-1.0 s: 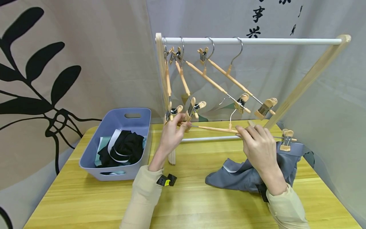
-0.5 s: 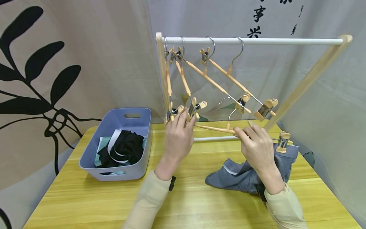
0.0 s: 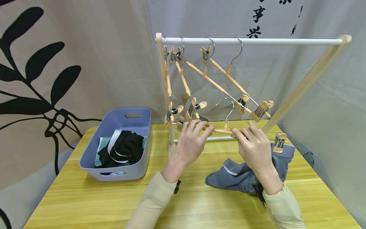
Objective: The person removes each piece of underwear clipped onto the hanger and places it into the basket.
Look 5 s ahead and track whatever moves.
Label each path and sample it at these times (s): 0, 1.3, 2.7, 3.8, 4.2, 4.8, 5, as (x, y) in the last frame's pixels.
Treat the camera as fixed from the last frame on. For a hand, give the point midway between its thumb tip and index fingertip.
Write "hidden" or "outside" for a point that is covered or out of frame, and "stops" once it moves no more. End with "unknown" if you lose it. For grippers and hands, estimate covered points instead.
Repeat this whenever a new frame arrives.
wooden clip hanger: (226, 132) (214, 132) (211, 131) stops
gray-blue underwear: (250, 174) (250, 173) (250, 173) (251, 173) (250, 173) (240, 187) (240, 187)
left hand: (209, 130) (197, 130) (195, 129) (196, 129) (197, 129) (195, 129) (193, 130)
right hand: (229, 131) (257, 127) stops

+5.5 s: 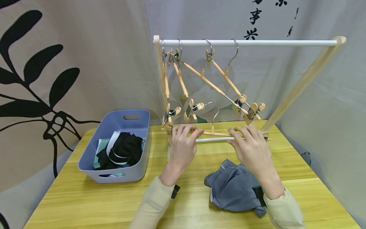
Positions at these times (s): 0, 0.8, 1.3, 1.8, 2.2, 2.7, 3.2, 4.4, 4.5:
wooden clip hanger: (213, 134) (218, 134) (220, 133) (220, 133) (220, 133) (224, 133) (228, 132) stops
gray-blue underwear: (238, 187) (238, 187) (238, 187) (239, 189) (240, 187) (235, 188) (215, 187) (122, 133) (119, 133)
left hand: (194, 132) (205, 136) (237, 168) (244, 192) (242, 185) (232, 182) (212, 173) (109, 123) (105, 125)
right hand: (224, 135) (229, 136) (232, 135) (231, 136) (232, 135) (235, 134) (240, 134) stops

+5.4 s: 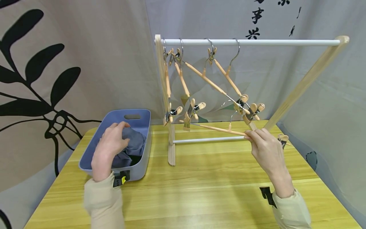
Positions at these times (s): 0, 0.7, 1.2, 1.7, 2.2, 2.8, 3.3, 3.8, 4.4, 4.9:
wooden clip hanger: (230, 132) (232, 131) (234, 130) (242, 125) (266, 104) (278, 74) (264, 72) (258, 79) (255, 75) (260, 77)
left hand: (126, 133) (153, 124) (165, 112) stops
right hand: (241, 134) (244, 134) (246, 133) (255, 129) (282, 110) (296, 80) (281, 77) (272, 83) (258, 94) (239, 108)

